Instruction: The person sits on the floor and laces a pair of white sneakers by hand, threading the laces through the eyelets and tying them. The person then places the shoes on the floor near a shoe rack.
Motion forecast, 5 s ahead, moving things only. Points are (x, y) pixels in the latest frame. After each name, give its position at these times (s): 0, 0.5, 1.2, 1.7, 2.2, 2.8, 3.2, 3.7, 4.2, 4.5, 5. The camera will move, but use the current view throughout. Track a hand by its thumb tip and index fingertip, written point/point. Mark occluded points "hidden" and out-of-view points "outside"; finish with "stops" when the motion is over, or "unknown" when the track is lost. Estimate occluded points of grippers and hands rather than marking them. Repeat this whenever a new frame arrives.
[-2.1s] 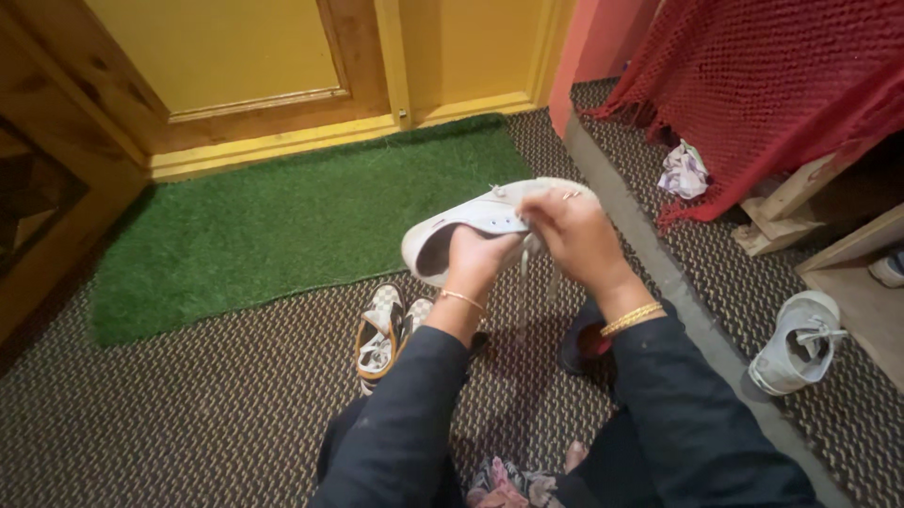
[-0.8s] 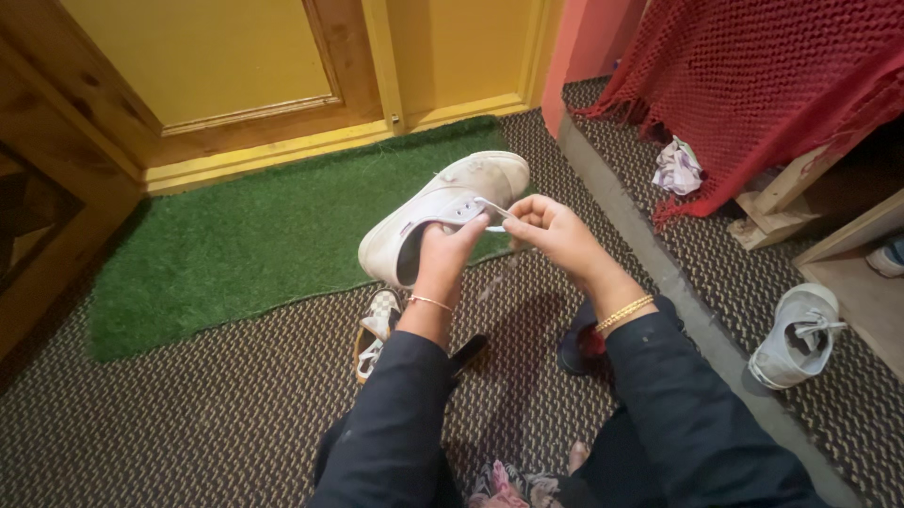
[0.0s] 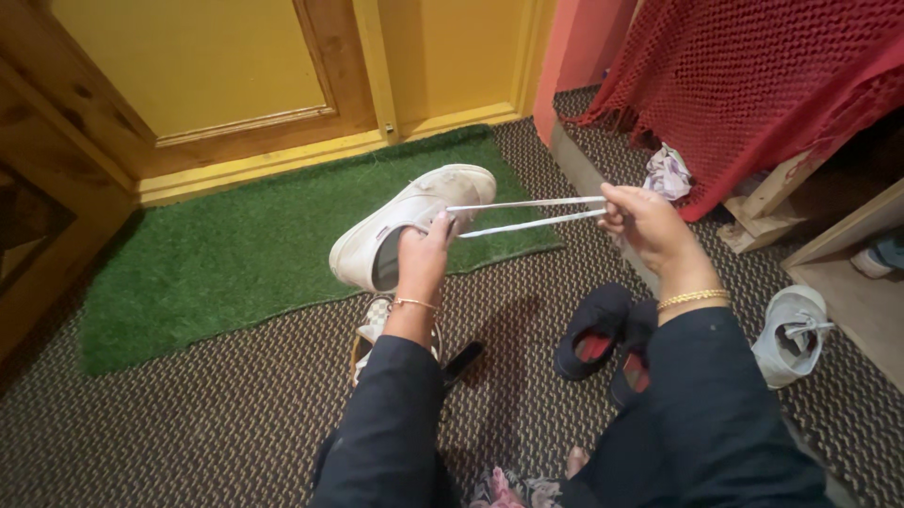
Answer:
white sneaker: (414, 216) (393, 217) (391, 219) (397, 220) (447, 222) (461, 225) (462, 222) (461, 224) (460, 218) (467, 207) (457, 205)
white shoelace: (530, 213) (534, 214) (533, 223) (546, 194) (497, 264) (501, 229) (535, 246) (503, 234) (496, 223) (484, 230) (481, 246)
left hand: (443, 215)/(450, 212) (422, 211)/(429, 210) (423, 212)/(429, 214) (425, 212)/(433, 218) (468, 241)/(471, 227) (495, 238)/(494, 225) (490, 242)/(490, 230) (497, 237)/(494, 225) (479, 226)/(482, 217) (466, 224)/(472, 216) (459, 211)/(452, 200)
right hand: (607, 186)/(613, 207) (642, 186)/(644, 211) (645, 196)/(639, 209) (679, 169)/(674, 178) (592, 198)/(593, 180) (511, 230)/(507, 232) (536, 215)/(523, 220) (513, 227)/(510, 221) (510, 215)/(505, 217) (502, 242)/(494, 239) (498, 272)/(488, 267)

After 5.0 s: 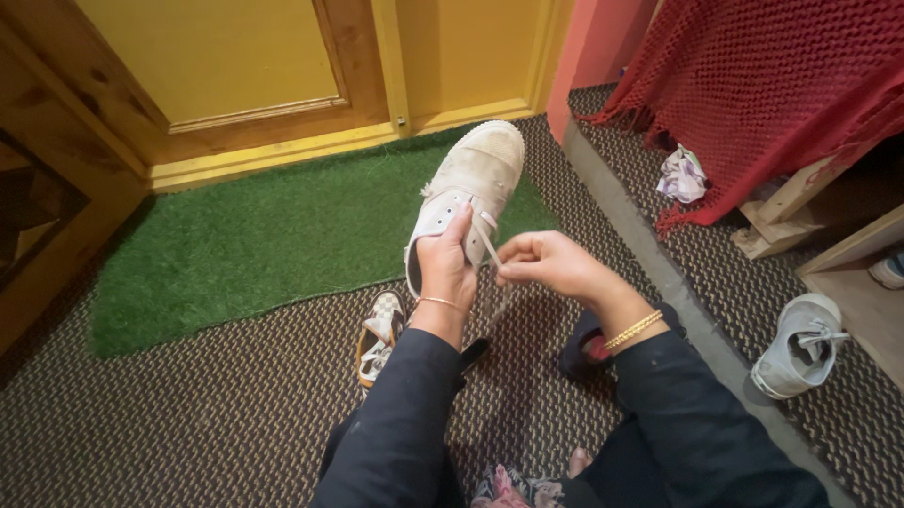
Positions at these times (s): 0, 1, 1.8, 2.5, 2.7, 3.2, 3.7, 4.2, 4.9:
white sneaker: (463, 200) (433, 191) (451, 193) (460, 194) (449, 196) (449, 197) (447, 196) (449, 188) (443, 189)
white shoelace: (487, 243) (544, 166) (481, 202) (489, 204) (483, 203) (490, 199) (488, 190) (481, 190) (453, 251)
left hand: (466, 207)/(458, 196) (437, 213)/(430, 193) (470, 216)/(455, 188) (483, 217)/(467, 192) (479, 215)/(465, 195) (492, 215)/(482, 196) (476, 218)/(487, 202) (473, 214)/(486, 202) (481, 215)/(480, 220)
right hand: (504, 270)/(494, 265) (692, 157)/(680, 159) (500, 209)/(507, 198) (496, 215)/(504, 210) (499, 219)/(495, 212) (502, 211)/(515, 201) (496, 222)/(487, 201) (486, 222)/(487, 210) (363, 414)/(358, 403)

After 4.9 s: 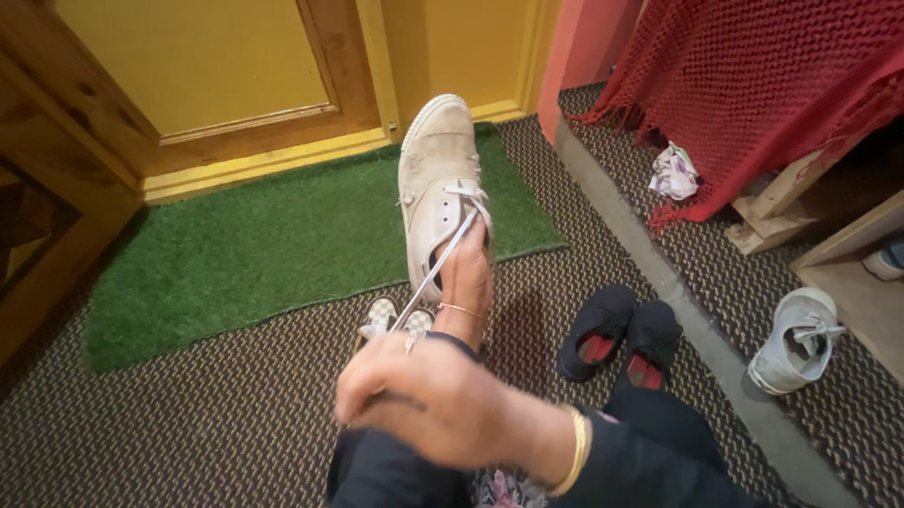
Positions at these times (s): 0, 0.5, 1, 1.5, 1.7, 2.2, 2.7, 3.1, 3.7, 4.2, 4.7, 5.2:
white sneaker: (441, 193) (433, 189) (457, 189) (470, 187) (465, 189) (442, 194) (460, 198) (455, 196) (450, 201) (457, 208) (466, 210) (475, 202)
white shoelace: (446, 254) (462, 230) (498, 221) (487, 233) (486, 232) (480, 201) (503, 207) (498, 211) (508, 206) (551, 191) (523, 224) (499, 213)
left hand: (479, 219)/(479, 224) (474, 214)/(477, 204) (505, 229)/(505, 217) (501, 227)/(506, 211) (497, 231)/(501, 215) (495, 229)/(509, 217) (515, 240)/(522, 236) (502, 230)/(511, 234) (494, 228)/(501, 229) (475, 221)/(483, 210) (468, 221)/(477, 207) (475, 220)/(489, 206)
right hand: (358, 418)/(352, 407) (520, 199)/(517, 197) (513, 215)/(514, 210) (513, 214)/(510, 210) (508, 213)/(510, 204) (486, 229)/(502, 226) (511, 235)/(523, 233) (515, 234)/(516, 232) (559, 203)/(532, 190) (656, 145)/(642, 142) (591, 213)/(581, 204) (514, 218)/(517, 214)

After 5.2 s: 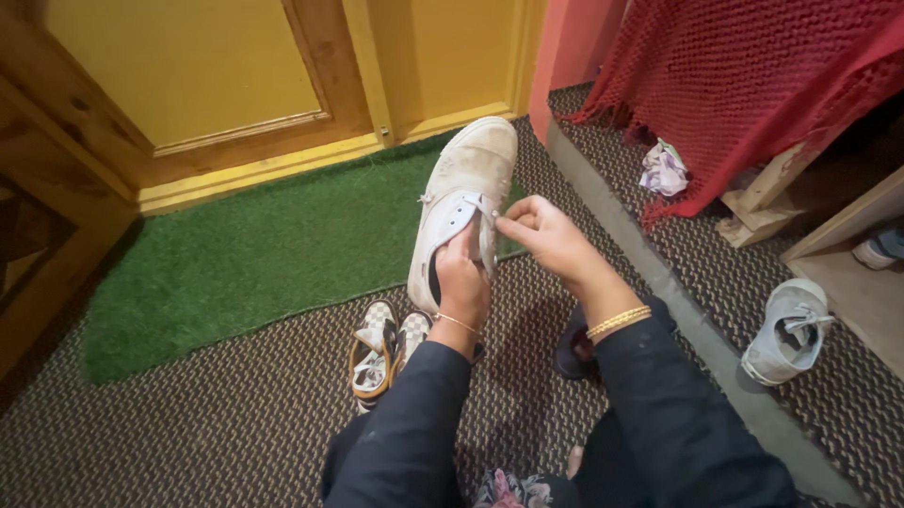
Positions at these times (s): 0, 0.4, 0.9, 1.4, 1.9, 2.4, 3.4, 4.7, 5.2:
white sneaker: (462, 206) (448, 216) (468, 234) (484, 247) (496, 249) (491, 238) (482, 236) (481, 235) (469, 219)
white shoelace: (486, 216) (520, 205) (531, 226) (600, 190) (569, 269) (529, 264) (522, 263) (499, 243) (494, 228)
left hand: (463, 224)/(476, 209) (502, 231)/(488, 211) (512, 244)/(501, 230) (518, 269)/(508, 253) (522, 274)/(525, 253) (507, 244)/(521, 234) (502, 240)/(518, 232) (481, 232)/(503, 223) (465, 220)/(481, 208)
right hand: (500, 220)/(503, 216) (550, 192)/(542, 181) (550, 205)/(543, 196) (693, 145)/(709, 113) (614, 155)/(617, 150) (523, 230)/(524, 221) (509, 229)/(513, 225) (512, 249)/(502, 234) (499, 279)/(487, 270)

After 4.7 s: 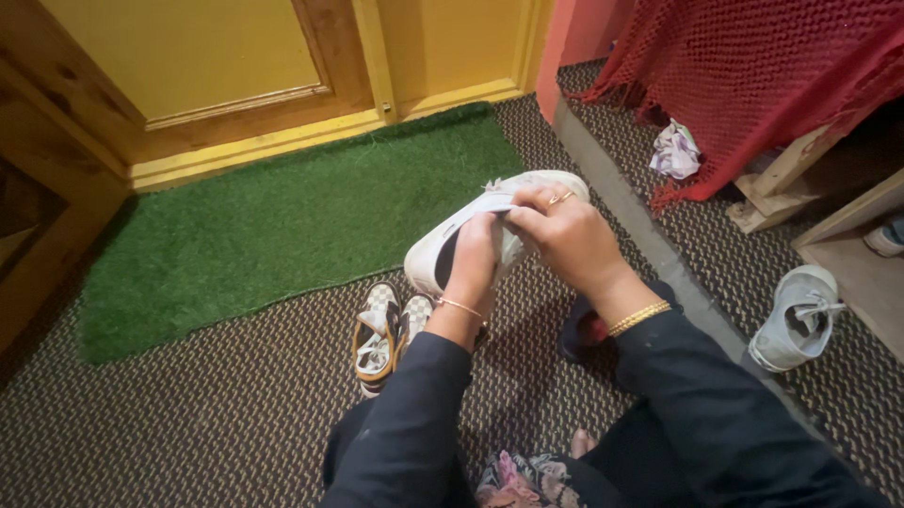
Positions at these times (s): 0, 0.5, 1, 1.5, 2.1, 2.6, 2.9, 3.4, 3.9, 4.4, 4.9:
white sneaker: (487, 216) (476, 200) (398, 169) (454, 177) (468, 182) (468, 191) (462, 190) (456, 187) (453, 177) (462, 175) (450, 182)
white shoelace: (508, 226) (505, 210) (471, 234) (478, 194) (498, 199) (499, 193) (492, 187) (482, 191) (477, 198) (500, 201) (471, 189)
left hand: (488, 213)/(511, 205) (472, 200)/(489, 188) (400, 190)/(408, 163) (444, 204)/(456, 170) (466, 207)/(486, 188) (481, 209)/(496, 190) (473, 207)/(491, 190) (463, 209)/(485, 193) (464, 210)/(482, 194) (460, 204)/(470, 183) (448, 199)/(458, 184)
right hand: (521, 232)/(512, 216) (508, 263)/(497, 254) (538, 292)/(540, 285) (532, 197)/(529, 190) (509, 199)/(512, 187) (508, 199)/(508, 187) (499, 211)/(493, 188) (483, 220)/(490, 209) (487, 226)/(494, 225) (523, 202)/(517, 214) (495, 235)/(509, 230)

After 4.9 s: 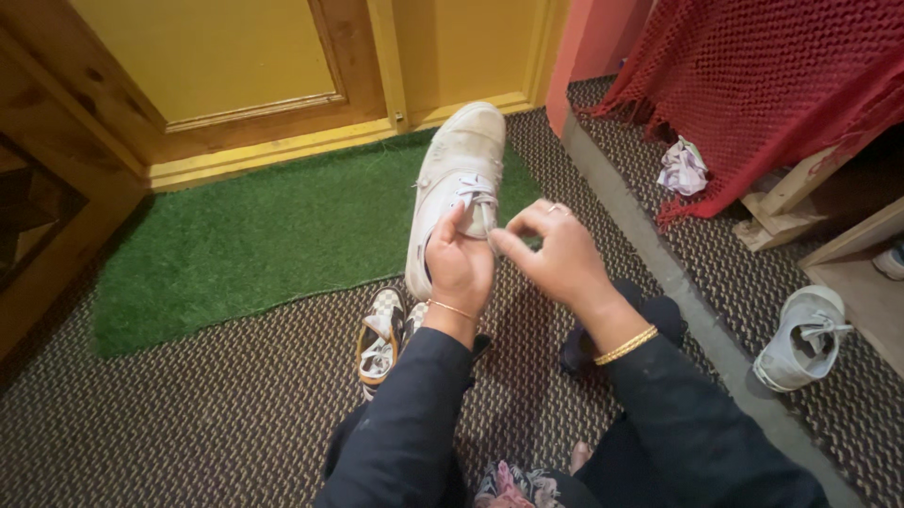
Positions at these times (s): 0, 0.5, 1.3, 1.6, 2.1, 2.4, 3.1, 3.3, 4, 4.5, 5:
white sneaker: (456, 189) (450, 188) (467, 198) (465, 202) (465, 203) (467, 204) (482, 213) (481, 213) (482, 215) (489, 212) (493, 207)
white shoelace: (477, 196) (494, 214) (576, 183) (607, 179) (541, 251) (540, 250) (521, 256) (520, 255) (514, 259) (515, 250) (507, 250)
left hand: (454, 206)/(465, 192) (467, 217)/(469, 216) (486, 221)/(496, 217) (482, 217)/(491, 209) (482, 217)/(492, 208) (491, 223)/(501, 217) (502, 227)/(520, 225) (499, 228)/(518, 228) (495, 227)/(519, 228) (492, 235)/(504, 219) (478, 218)/(500, 204)
right hand: (500, 242)/(515, 238) (514, 220)/(506, 229) (668, 138)/(674, 126) (762, 122)/(770, 113) (586, 171)/(584, 162) (560, 181)/(559, 172) (524, 221)/(510, 205) (525, 225)/(508, 208) (514, 225)/(504, 209) (517, 219)/(515, 204) (512, 237)/(496, 216)

